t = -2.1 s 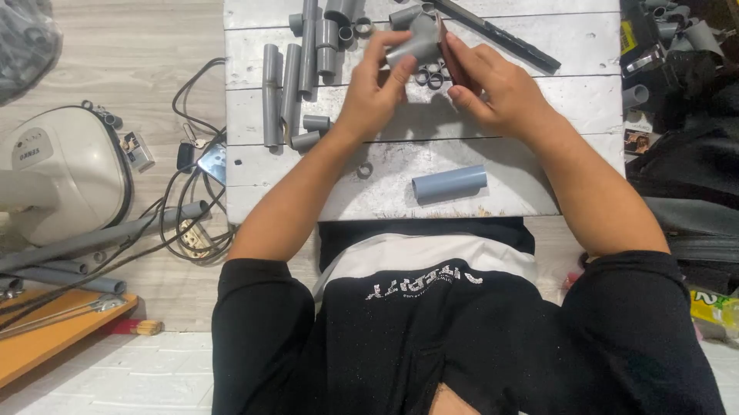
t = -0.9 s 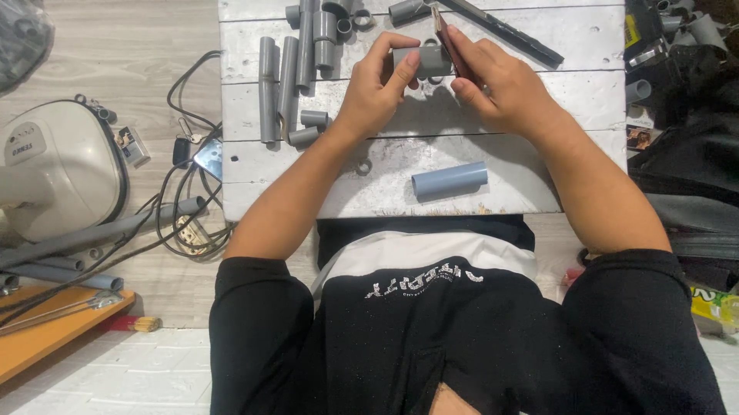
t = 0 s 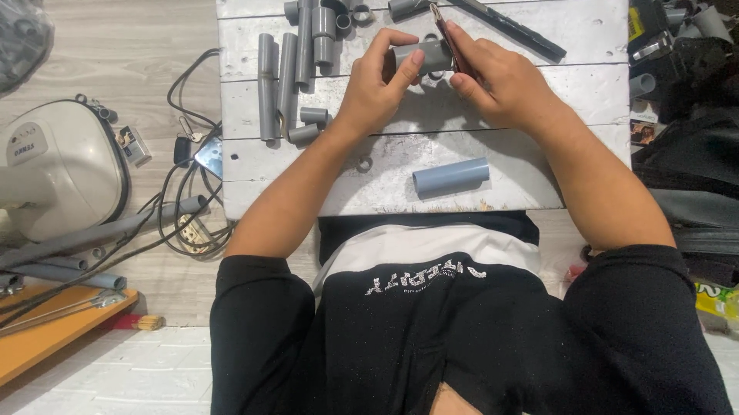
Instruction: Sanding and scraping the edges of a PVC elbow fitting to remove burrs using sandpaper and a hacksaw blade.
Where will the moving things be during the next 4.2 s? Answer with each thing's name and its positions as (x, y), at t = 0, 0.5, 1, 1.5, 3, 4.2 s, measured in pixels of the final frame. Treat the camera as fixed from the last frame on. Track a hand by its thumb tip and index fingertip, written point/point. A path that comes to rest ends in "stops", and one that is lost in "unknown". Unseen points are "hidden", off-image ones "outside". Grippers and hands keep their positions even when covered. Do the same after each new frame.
gray PVC elbow fitting: (425, 56) (424, 57) (410, 40) (413, 49) (424, 53) (422, 44)
left hand: (420, 55)/(417, 48) (419, 55)/(416, 48) (396, 33)/(394, 47) (402, 38)/(392, 57) (421, 60)/(420, 50) (416, 53)/(414, 41)

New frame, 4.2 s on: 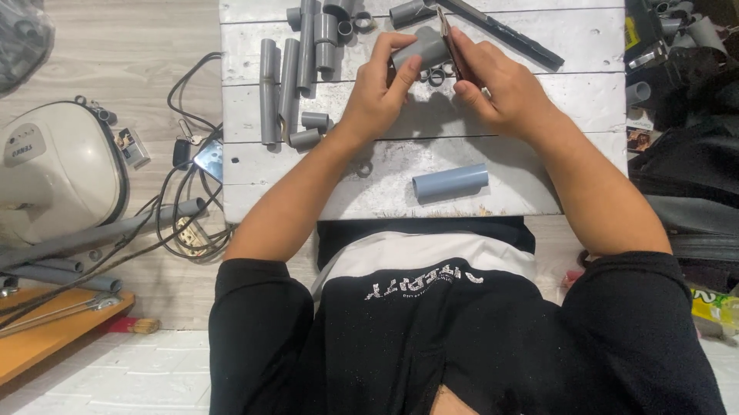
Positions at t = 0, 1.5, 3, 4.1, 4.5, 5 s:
left hand: (417, 60)/(415, 48) (412, 54)/(415, 39) (409, 51)/(410, 36) (422, 67)/(423, 45) (413, 56)/(411, 36) (410, 53)/(410, 33)

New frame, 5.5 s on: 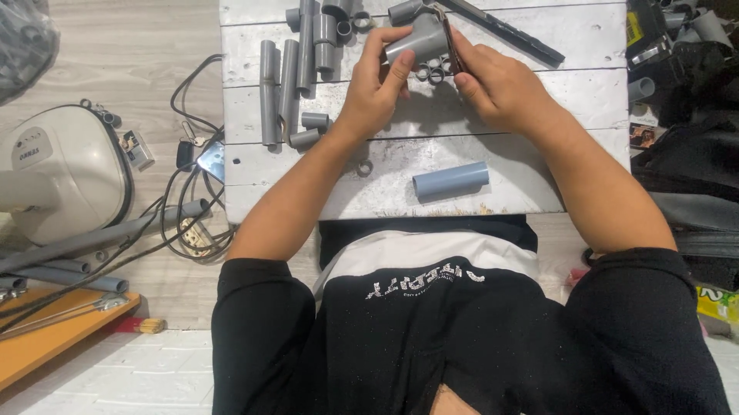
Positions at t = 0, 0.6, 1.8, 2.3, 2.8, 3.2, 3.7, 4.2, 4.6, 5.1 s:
gray PVC elbow fitting: (420, 41) (410, 34) (413, 41) (408, 35) (413, 33) (428, 45) (433, 51) (424, 45) (417, 39) (419, 39)
left hand: (409, 54)/(411, 35) (404, 47)/(402, 32) (409, 53)/(410, 39) (401, 47)/(401, 31) (405, 49)/(403, 30) (419, 64)/(419, 40) (423, 70)/(423, 45) (419, 64)/(420, 40) (408, 54)/(407, 33) (410, 53)/(411, 35)

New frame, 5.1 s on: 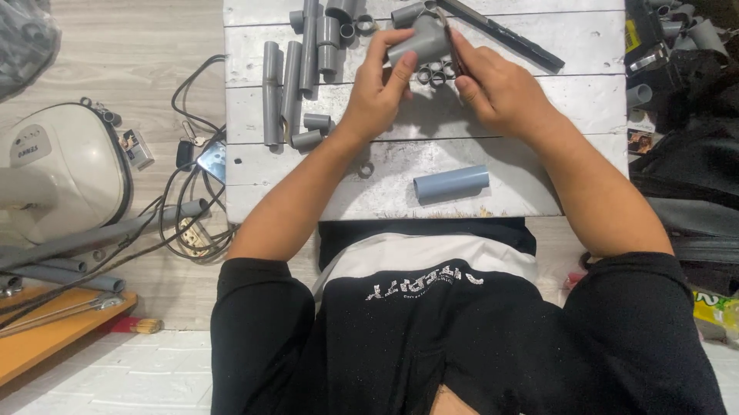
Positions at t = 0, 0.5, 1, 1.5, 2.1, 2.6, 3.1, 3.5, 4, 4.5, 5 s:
gray PVC elbow fitting: (423, 43) (431, 54) (429, 50) (430, 64) (431, 72) (430, 83) (428, 80) (427, 78) (431, 78) (431, 73) (415, 49)
left hand: (413, 56)/(415, 39) (419, 65)/(423, 46) (426, 71)/(426, 51) (424, 71)/(427, 42) (427, 76)/(433, 54) (433, 86)/(443, 62) (433, 93)/(450, 65) (430, 91)/(449, 65) (432, 93)/(449, 68) (431, 88)/(448, 64) (401, 45)/(400, 27)
right hand: (460, 81)/(454, 32) (463, 78)/(460, 27) (460, 81)/(458, 31) (463, 74)/(458, 36) (462, 76)/(456, 39) (458, 80)/(450, 48) (455, 83)/(450, 55) (457, 85)/(450, 57) (458, 74)/(455, 48) (457, 73)/(454, 45) (459, 75)/(462, 25)

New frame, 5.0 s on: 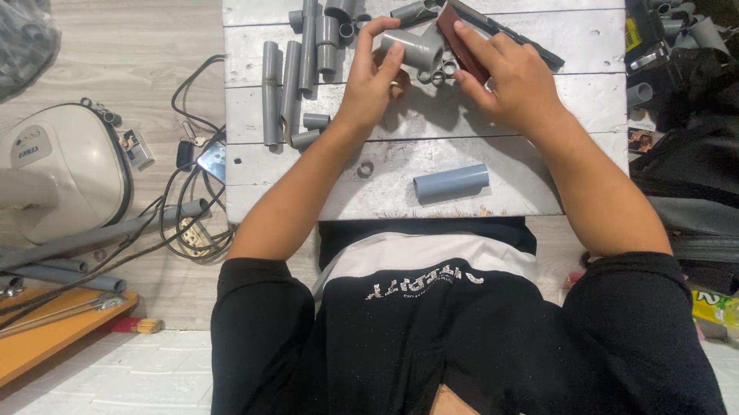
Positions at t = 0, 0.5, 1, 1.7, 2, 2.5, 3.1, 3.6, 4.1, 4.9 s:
gray PVC elbow fitting: (415, 48) (426, 44) (413, 39) (428, 44) (426, 39) (430, 44) (408, 26) (422, 61) (430, 69) (401, 39)
folded reddish-brown sandpaper: (460, 39) (465, 35) (455, 47) (490, 29) (475, 48) (476, 51) (486, 28) (451, 52) (450, 54) (439, 57)
left hand: (400, 45)/(399, 26) (408, 48)/(427, 46) (401, 44)/(421, 47) (410, 54)/(425, 36) (411, 61)/(417, 31) (413, 65)/(424, 32) (390, 44)/(398, 22) (397, 48)/(417, 51) (408, 54)/(425, 65) (379, 28)/(396, 41)
right hand: (459, 74)/(461, 25) (465, 67)/(470, 20) (457, 80)/(453, 39) (488, 46)/(486, 3) (488, 43)/(469, 75) (493, 45)/(469, 65) (506, 34)/(490, 61) (458, 83)/(453, 39) (455, 85)/(449, 39) (448, 92)/(441, 47)

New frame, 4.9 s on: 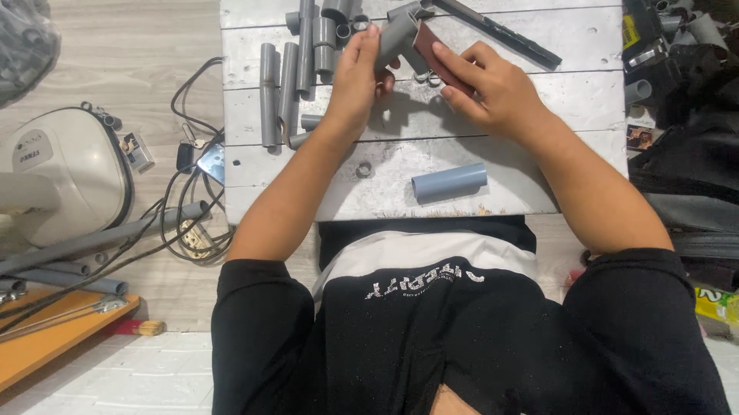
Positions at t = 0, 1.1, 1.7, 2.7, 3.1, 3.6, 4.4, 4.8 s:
gray PVC elbow fitting: (398, 39) (416, 50) (405, 43) (411, 41) (402, 29) (410, 50) (410, 53) (412, 56)
folded reddish-brown sandpaper: (436, 56) (450, 41) (429, 61) (456, 37) (459, 37) (451, 41) stops
left hand: (376, 29)/(393, 42) (408, 47)/(396, 65) (405, 48)/(391, 63) (406, 46)/(392, 58) (383, 33)/(398, 44) (394, 42)/(420, 56) (398, 45)/(423, 61) (401, 46)/(426, 64)
right hand: (445, 91)/(438, 47) (450, 73)/(450, 33) (432, 96)/(423, 58) (456, 72)/(455, 31) (464, 67)/(467, 21) (454, 78)/(456, 35) stops

